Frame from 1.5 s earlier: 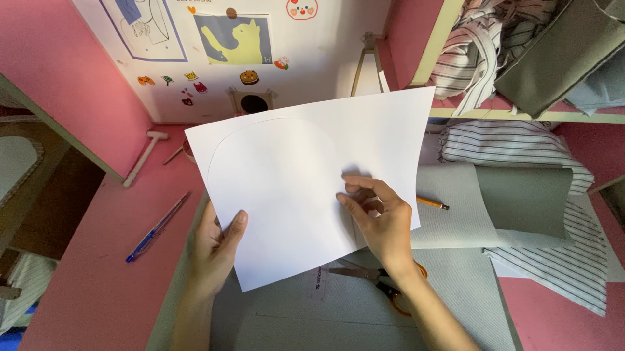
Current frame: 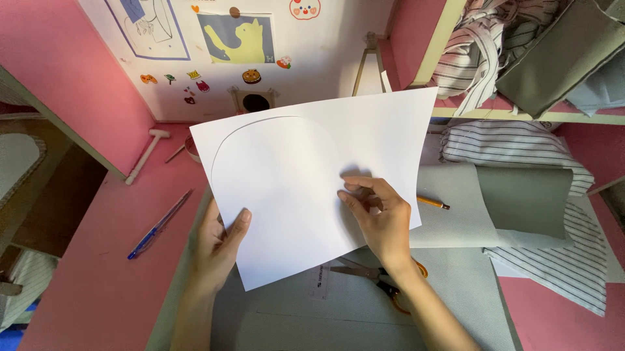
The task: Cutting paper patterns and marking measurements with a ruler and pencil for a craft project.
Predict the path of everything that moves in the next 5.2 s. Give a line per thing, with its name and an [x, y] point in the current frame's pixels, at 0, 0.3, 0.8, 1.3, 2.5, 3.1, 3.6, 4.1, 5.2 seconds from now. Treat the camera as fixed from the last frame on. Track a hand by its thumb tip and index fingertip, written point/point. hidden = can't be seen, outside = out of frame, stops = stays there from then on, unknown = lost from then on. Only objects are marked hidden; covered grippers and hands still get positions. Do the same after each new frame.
white paper sheet with curved paper pattern: [311, 180] [311, 181] [310, 181] [296, 177] [365, 241] [422, 211] [438, 209] [447, 208] [441, 205]
orange and black handled scissors: [377, 276] [377, 276] [377, 276] [377, 276] [593, 346] [509, 320] [516, 317] stops
left hand: [247, 212]/[238, 179] [248, 213]/[239, 179] [246, 209]/[238, 178] [222, 212]/[212, 185] [259, 256]/[255, 229] [339, 231]/[339, 218] [351, 231]/[351, 216] [368, 241]/[353, 208] [359, 239]/[354, 219]
right hand: [343, 197]/[348, 184] [343, 196]/[347, 184] [342, 195]/[347, 184] [397, 258]/[394, 256] [580, 346]/[545, 323] [440, 305]/[457, 307] [448, 296]/[457, 300] stops

